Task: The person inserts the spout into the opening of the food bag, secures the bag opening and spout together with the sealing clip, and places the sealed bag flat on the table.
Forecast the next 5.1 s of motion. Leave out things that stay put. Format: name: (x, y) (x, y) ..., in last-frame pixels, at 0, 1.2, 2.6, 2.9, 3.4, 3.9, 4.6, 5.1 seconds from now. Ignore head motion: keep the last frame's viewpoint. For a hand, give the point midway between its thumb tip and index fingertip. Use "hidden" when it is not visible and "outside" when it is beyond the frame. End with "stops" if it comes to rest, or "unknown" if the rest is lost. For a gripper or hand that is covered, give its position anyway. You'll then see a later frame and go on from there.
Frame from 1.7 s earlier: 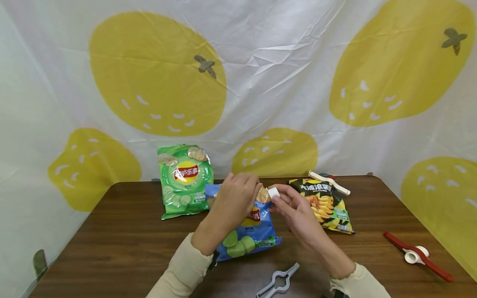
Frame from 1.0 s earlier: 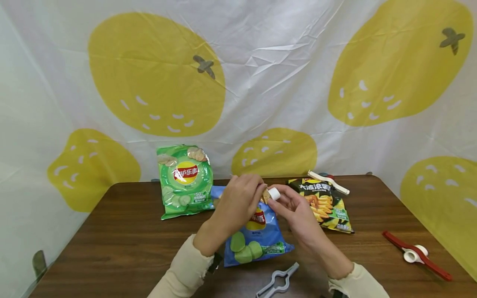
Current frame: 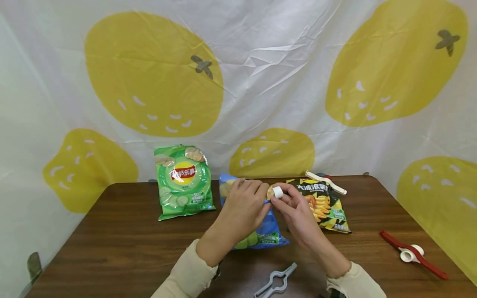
blue Lay's chip bag: (259, 223) (245, 233) (232, 234) (237, 234) (241, 234) (245, 234) (246, 241) (243, 244)
gray sealing clip: (277, 281) (277, 281) (297, 252) (275, 222) (248, 197) (247, 193) (250, 195) (254, 193)
white plastic spout: (277, 192) (264, 198) (248, 194) (251, 192) (254, 192) (258, 195) stops
left hand: (271, 194) (265, 195) (250, 191) (247, 190) (248, 193) (251, 191) stops
right hand: (274, 189) (282, 231) (302, 258) (283, 232) (259, 208) (261, 196) stops

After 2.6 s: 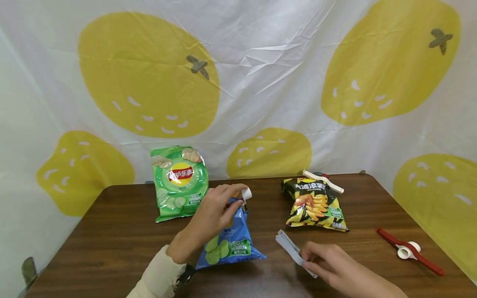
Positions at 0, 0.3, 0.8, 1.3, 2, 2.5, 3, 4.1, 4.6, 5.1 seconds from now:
blue Lay's chip bag: (230, 234) (235, 235) (239, 234) (243, 235) (244, 241) (242, 245) (238, 240) (230, 242) (225, 236) (242, 246)
gray sealing clip: (295, 252) (273, 222) (245, 198) (245, 193) (248, 195) (252, 194) (252, 197) (257, 203) (252, 203) (257, 192)
white plastic spout: (246, 194) (248, 192) (251, 193) (255, 195) (256, 197) (257, 198) (259, 201) (262, 205) (257, 206) (263, 201)
left hand: (248, 192) (244, 190) (246, 193) (249, 191) (250, 192) (252, 194) (253, 203) (252, 199) (236, 195) (249, 199)
right hand: (301, 257) (281, 232) (257, 208) (259, 196) (257, 195) (257, 195) (256, 198) (258, 201) (255, 201) (260, 196)

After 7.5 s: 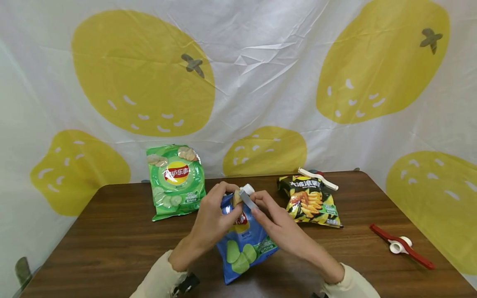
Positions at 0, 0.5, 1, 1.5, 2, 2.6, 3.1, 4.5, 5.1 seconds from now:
blue Lay's chip bag: (243, 237) (245, 239) (248, 243) (244, 241) (244, 239) (242, 244) (244, 247) (240, 249) (236, 221)
gray sealing clip: (248, 201) (242, 194) (245, 197) (248, 197) (247, 195) (247, 200) (248, 202) (248, 207) (260, 193)
white plastic spout: (247, 190) (254, 197) (256, 201) (258, 197) (258, 198) (256, 201) (258, 202) (258, 212) (268, 199)
left hand: (243, 195) (249, 199) (251, 200) (249, 197) (247, 191) (249, 195) (250, 197) (249, 197) (220, 193)

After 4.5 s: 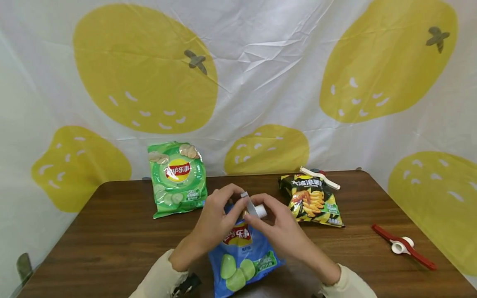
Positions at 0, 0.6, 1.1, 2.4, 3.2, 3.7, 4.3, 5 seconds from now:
blue Lay's chip bag: (241, 248) (238, 222) (232, 223) (248, 192) (243, 196) (231, 197) stops
gray sealing clip: (250, 206) (262, 192) (269, 197) (261, 168) stops
white plastic spout: (260, 211) (270, 198) (274, 204) (268, 175) stops
left hand: (251, 196) (222, 192) (225, 213) (241, 198) (239, 207) (206, 198) (169, 185) (166, 194)
right hand: (248, 206) (260, 197) (263, 196) (263, 190) (265, 188) (229, 187) (203, 188) (204, 192)

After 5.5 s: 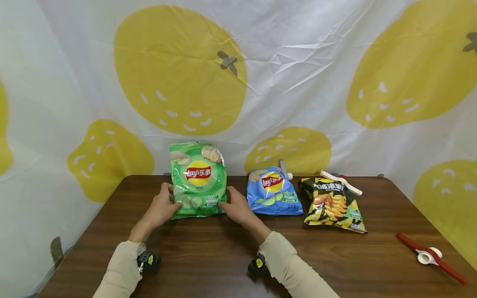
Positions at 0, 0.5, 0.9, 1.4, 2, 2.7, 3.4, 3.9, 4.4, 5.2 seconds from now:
green Lay's chip bag: (198, 180) (199, 176) (205, 174) (226, 173) (269, 186) (287, 214) stops
red sealing clip: (432, 256) (432, 256) (432, 256) (432, 256) (432, 256) (432, 256) (432, 256) (427, 250) (422, 245) (419, 249)
left hand: (184, 194) (185, 189) (192, 188) (212, 188) (249, 201) (265, 229) (262, 233) (276, 231) (325, 237) (340, 250)
right hand: (225, 192) (225, 189) (231, 185) (253, 187) (296, 204) (310, 228) (317, 226) (385, 230) (421, 246) (412, 247)

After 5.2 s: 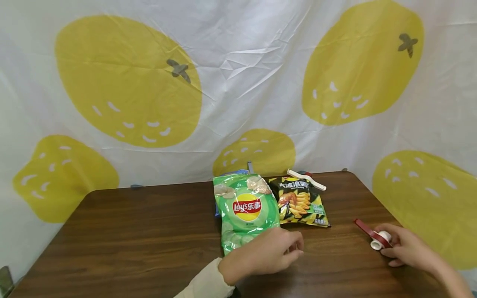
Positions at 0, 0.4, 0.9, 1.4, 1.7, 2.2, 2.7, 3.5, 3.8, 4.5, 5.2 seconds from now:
red sealing clip: (376, 237) (361, 232) (292, 232) (261, 246) (260, 250) (260, 255) (263, 257) (267, 270) (270, 278) (283, 273) (283, 273)
white plastic spout: (380, 241) (363, 236) (297, 233) (271, 243) (270, 248) (269, 252) (271, 251) (275, 264) (275, 268) (273, 225) (266, 222)
left hand: (301, 246) (299, 241) (276, 224) (255, 241) (255, 246) (255, 253) (256, 254) (247, 261) (245, 262) (221, 210) (221, 188)
right hand: (371, 236) (353, 230) (291, 231) (265, 241) (262, 247) (263, 250) (270, 245) (273, 259) (275, 263) (276, 216) (268, 211)

